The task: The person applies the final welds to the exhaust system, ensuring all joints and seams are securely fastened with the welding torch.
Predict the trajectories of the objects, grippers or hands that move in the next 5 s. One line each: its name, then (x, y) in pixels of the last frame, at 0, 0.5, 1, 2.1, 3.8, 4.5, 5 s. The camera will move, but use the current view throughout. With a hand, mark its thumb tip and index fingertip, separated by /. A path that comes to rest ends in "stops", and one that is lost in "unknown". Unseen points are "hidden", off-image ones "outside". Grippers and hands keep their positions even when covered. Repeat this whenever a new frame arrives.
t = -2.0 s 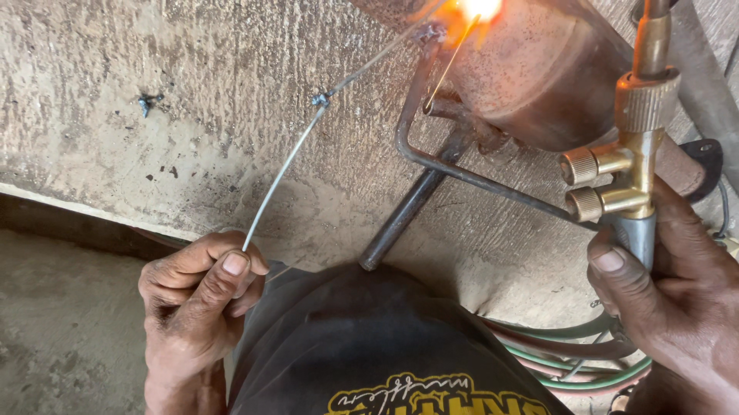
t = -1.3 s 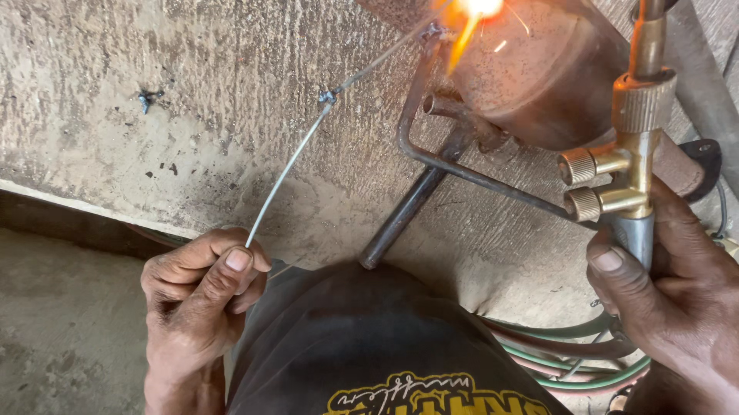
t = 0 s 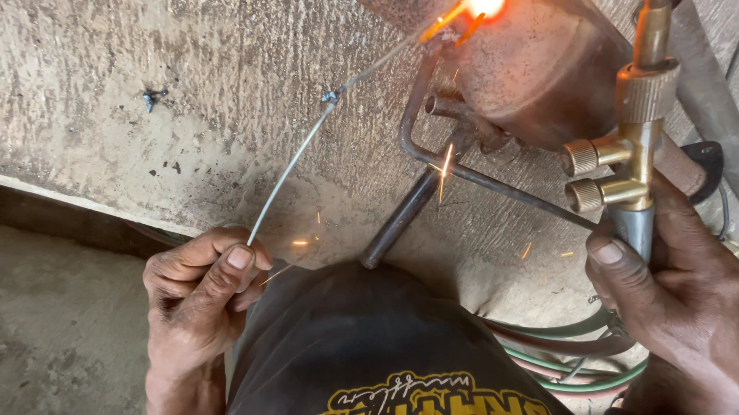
brass gas welding torch: (641, 136) (645, 130) (636, 133) outside hidden (632, 278) (630, 263)
thin metal filler rod: (322, 119) (316, 118) (314, 117) (573, 231) (450, 279) (373, 233) (372, 208)
left hand: (245, 262)/(267, 271) (244, 261)/(268, 271) (249, 263)/(271, 273) outside/(425, 408) (403, 319)/(405, 331) (290, 353)/(303, 349) (276, 343)/(292, 334)
right hand: (601, 247)/(601, 177) (611, 241)/(601, 176) (614, 242)/(583, 178) outside unknown

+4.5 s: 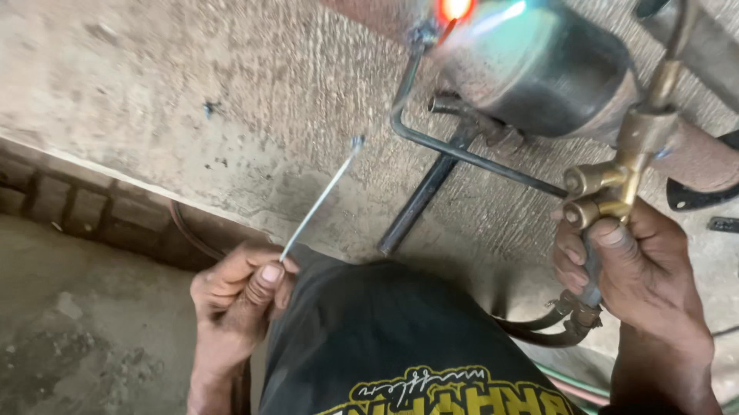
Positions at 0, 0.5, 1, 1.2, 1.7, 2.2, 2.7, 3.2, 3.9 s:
brass gas welding torch: (634, 159) (618, 127) (597, 133) (599, 135) (599, 134) (596, 136) (596, 133) (594, 135) (592, 138)
thin metal filler rod: (351, 157) (344, 127) (343, 150) (338, 150) stops
left hand: (277, 278)/(293, 281) (257, 259)/(278, 259) (260, 277)/(282, 277) (257, 281)/(278, 278) (258, 280)/(280, 278) (258, 278)/(280, 277) stops
right hand: (606, 240)/(574, 224) (580, 203)/(554, 175) (568, 206)/(547, 189) (569, 209)/(546, 190) (567, 209)/(544, 186) (564, 208)/(541, 182) (565, 209)/(541, 177) stops

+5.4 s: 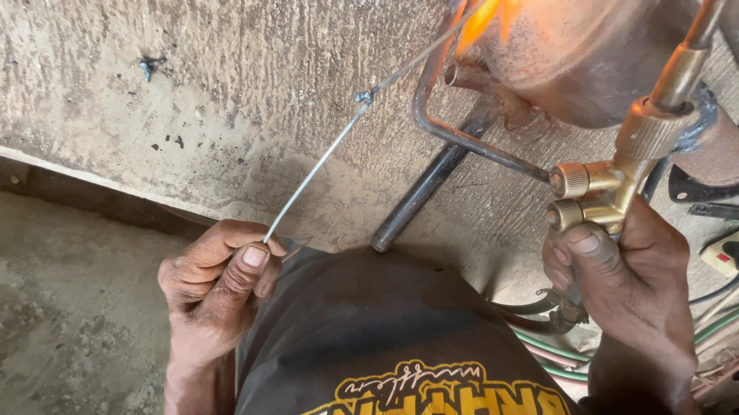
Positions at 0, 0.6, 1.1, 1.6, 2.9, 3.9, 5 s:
right hand: (579, 238)/(566, 188) (572, 234)/(557, 191) (572, 232)/(558, 188) (573, 235)/(559, 190) (566, 225)/(555, 182) (567, 236)/(556, 185) (567, 227)/(559, 179)

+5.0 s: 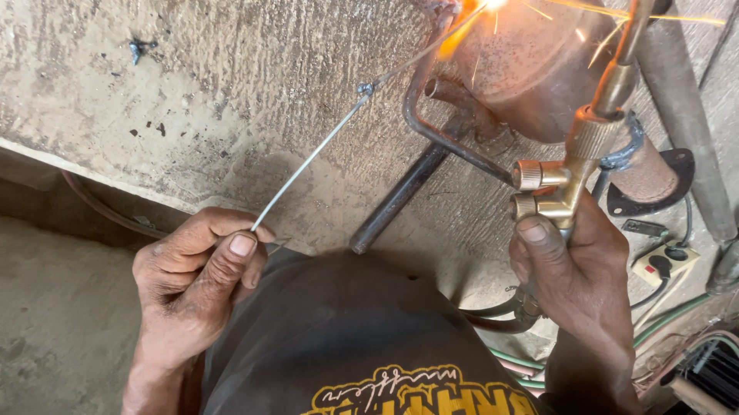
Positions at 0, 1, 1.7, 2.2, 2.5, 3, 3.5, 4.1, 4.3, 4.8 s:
brass gas welding torch: (581, 167) (580, 177) (579, 174) (574, 181) stops
thin metal filler rod: (356, 107) (356, 98) (358, 95) (356, 94) (356, 94) (358, 91) (362, 88) (357, 86) (361, 86) (354, 83)
left hand: (249, 246)/(269, 244) (242, 244)/(253, 241) (239, 244)/(248, 239) (236, 243)/(248, 240) (237, 243)/(247, 242) (237, 242)/(248, 241) (241, 234)/(251, 233) (238, 237)/(247, 234) (238, 235)/(248, 233) (236, 229)/(247, 231)
right hand: (534, 222)/(525, 183) (533, 240)/(527, 191) (532, 234)/(525, 189) (530, 237)/(519, 195) stops

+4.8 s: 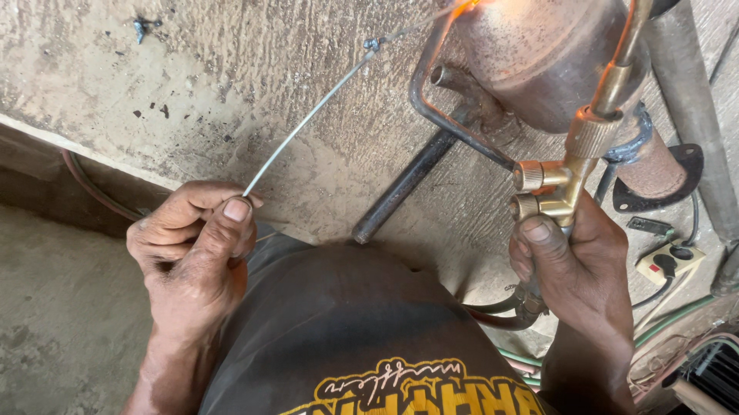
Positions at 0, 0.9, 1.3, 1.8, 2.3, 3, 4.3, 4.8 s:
brass gas welding torch: (580, 165) (585, 169) (580, 167) (578, 166) (574, 164) (569, 164) (557, 164) (551, 169)
thin metal filler rod: (361, 65) (365, 63) (363, 61) (364, 60) (363, 60) (370, 57) (405, 124) (324, 60)
left hand: (240, 211)/(251, 214) (242, 207)/(253, 210) (242, 206)/(252, 210) (239, 207)/(248, 211) (240, 208)/(249, 214) (244, 207)/(250, 208) (279, 252)/(285, 249) (221, 241)/(214, 236)
right hand: (534, 225)/(523, 180) (540, 227)/(530, 186) (534, 223)/(524, 182) (532, 226)/(521, 181) (529, 229)/(518, 190) (524, 225)/(515, 183) (515, 222)/(503, 199) (511, 223)/(501, 184)

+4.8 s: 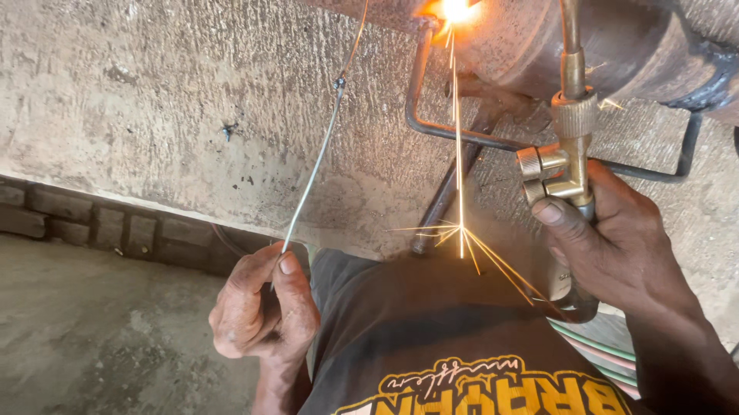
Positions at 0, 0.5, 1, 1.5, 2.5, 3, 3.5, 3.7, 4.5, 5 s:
thin metal filler rod: (333, 120) (374, 123) (388, 125) (397, 126) (404, 129) (404, 128) (409, 125) (394, 129) (387, 115) (391, 111)
left hand: (286, 265)/(282, 263) (311, 258)/(304, 248) (322, 256)/(309, 246) (325, 256)/(314, 248) (328, 255)/(319, 246) (329, 254)/(321, 246) (331, 254)/(326, 246) (325, 256)/(317, 248) (323, 248)/(313, 241) (321, 245)/(314, 243)

